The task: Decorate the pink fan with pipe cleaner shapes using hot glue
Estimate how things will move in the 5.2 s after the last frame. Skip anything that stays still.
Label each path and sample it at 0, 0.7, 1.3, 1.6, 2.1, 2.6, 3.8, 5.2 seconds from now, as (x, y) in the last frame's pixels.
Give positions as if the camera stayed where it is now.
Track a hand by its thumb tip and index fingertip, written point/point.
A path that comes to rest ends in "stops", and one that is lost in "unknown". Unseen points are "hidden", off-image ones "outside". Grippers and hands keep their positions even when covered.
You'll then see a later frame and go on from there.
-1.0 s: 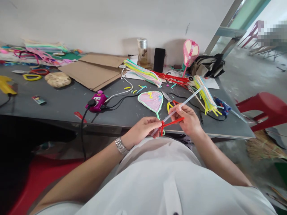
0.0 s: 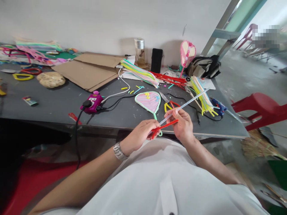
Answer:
translucent hot glue stick: (180, 107) (151, 108) (143, 110) (147, 115) (140, 116) (130, 115) (130, 113) (114, 138)
red pipe cleaner: (159, 129) (165, 124) (165, 128) (165, 126) (162, 128) (158, 126) (157, 132) (158, 129)
left hand: (159, 124)/(156, 135) (161, 113)/(157, 117) (158, 119)/(154, 123) (157, 117)/(153, 122) (154, 121)/(152, 125) (148, 119)/(147, 123) (149, 121)/(147, 126) (155, 128)/(157, 130)
right hand: (173, 110)/(169, 115) (171, 117)/(168, 117) (165, 134)/(166, 128) (169, 127)/(163, 123) (161, 134)/(163, 129) (167, 126)/(165, 121) (157, 132)/(158, 137) (163, 132)/(160, 132)

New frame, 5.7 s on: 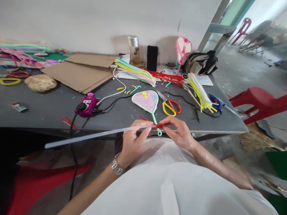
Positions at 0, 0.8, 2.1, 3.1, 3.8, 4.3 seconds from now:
translucent hot glue stick: (114, 132) (124, 124) (115, 130) (120, 130) (121, 127) (141, 136)
red pipe cleaner: (158, 126) (163, 135) (158, 133) (155, 136) (156, 127) (153, 132)
left hand: (149, 127)/(152, 126) (154, 132)/(153, 132) (149, 129)/(150, 130) (149, 129)/(149, 131) (144, 126)/(146, 126) (151, 133)/(152, 131)
right hand: (164, 128)/(159, 127) (163, 137)/(166, 136) (162, 133)/(157, 134) (161, 133)/(158, 134) (162, 128)/(160, 128) (159, 130)/(157, 131)

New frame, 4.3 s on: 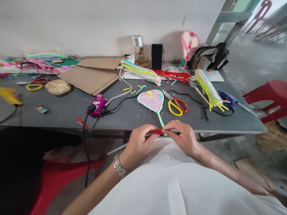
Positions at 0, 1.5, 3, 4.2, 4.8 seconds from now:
translucent hot glue stick: (147, 135) (148, 139) (128, 144) (127, 140) (127, 141)
red pipe cleaner: (159, 132) (158, 138) (160, 137) (161, 133) (163, 138)
left hand: (157, 133)/(158, 131) (161, 137)/(162, 136) (156, 137)/(156, 143) (155, 136)/(156, 139) (154, 139)/(157, 143)
right hand: (165, 130)/(163, 130) (165, 135)/(163, 137) (167, 138)/(164, 140) (168, 137)/(164, 138) (167, 140)/(165, 141)

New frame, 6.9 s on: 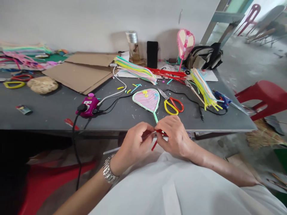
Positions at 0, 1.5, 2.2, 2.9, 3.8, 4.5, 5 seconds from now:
translucent hot glue stick: (117, 149) (120, 145) (121, 144) (121, 139) (146, 139) (143, 139) (143, 136)
red pipe cleaner: (157, 137) (160, 143) (160, 146) (156, 135) (159, 136) (157, 137) (155, 132)
left hand: (152, 133)/(154, 135) (154, 141)/(155, 143) (152, 141)/(155, 145) (146, 138)/(150, 140) (154, 138)/(156, 136) (155, 137)/(157, 137) (150, 135)/(150, 137)
right hand: (161, 132)/(158, 135) (163, 148)/(168, 143) (161, 151)/(166, 145) (161, 137)/(160, 141) (164, 133)/(163, 134) (167, 132)/(166, 137) (166, 133)/(165, 132)

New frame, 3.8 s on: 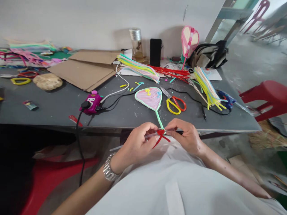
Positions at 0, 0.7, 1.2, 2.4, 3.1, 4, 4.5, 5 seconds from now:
translucent hot glue stick: (148, 137) (146, 137) (146, 133) (122, 132) (120, 141) (123, 142) (123, 132) (123, 132)
red pipe cleaner: (161, 134) (160, 135) (157, 130) (160, 127) (159, 126) (158, 127) (160, 134) (160, 140)
left hand: (156, 136)/(158, 134) (158, 135)/(159, 135) (153, 133)/(152, 135) (152, 129)/(155, 134) (152, 129)/(155, 133) (154, 130)/(155, 136) (155, 129)/(158, 131) (153, 133)/(156, 137)
right hand: (167, 131)/(165, 132) (169, 131)/(169, 135) (168, 131)/(168, 130) (165, 130)/(162, 127) (164, 128)/(159, 128) (165, 130)/(161, 134) (165, 129)/(162, 132) (161, 138)/(164, 134)

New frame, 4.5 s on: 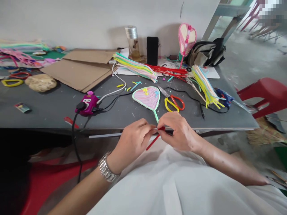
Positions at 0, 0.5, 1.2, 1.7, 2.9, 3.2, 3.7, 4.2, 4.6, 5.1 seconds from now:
translucent hot glue stick: (120, 134) (120, 134) (122, 130) (120, 132) (123, 135) (114, 129) (118, 131) (115, 131) (115, 132) (118, 131)
red pipe cleaner: (158, 135) (158, 141) (159, 136) (159, 137) (161, 134) (158, 125) (160, 135) (158, 129) (158, 129) (158, 139)
left hand: (153, 130)/(156, 132) (151, 134)/(154, 138) (153, 133)/(151, 138) (152, 130)/(152, 135) (154, 132)/(153, 136) (151, 126)/(153, 129) (152, 132)/(152, 137) (149, 130)/(150, 135) (149, 130)/(150, 134) (149, 133)/(151, 138)
right hand: (163, 130)/(160, 132) (160, 139)/(162, 135) (161, 133)/(159, 132) (161, 132)/(159, 131) (163, 132)/(157, 131) (163, 123)/(159, 121) (162, 140)/(167, 133) (164, 133)/(160, 133) (163, 131)/(158, 133) (158, 138)/(161, 135)

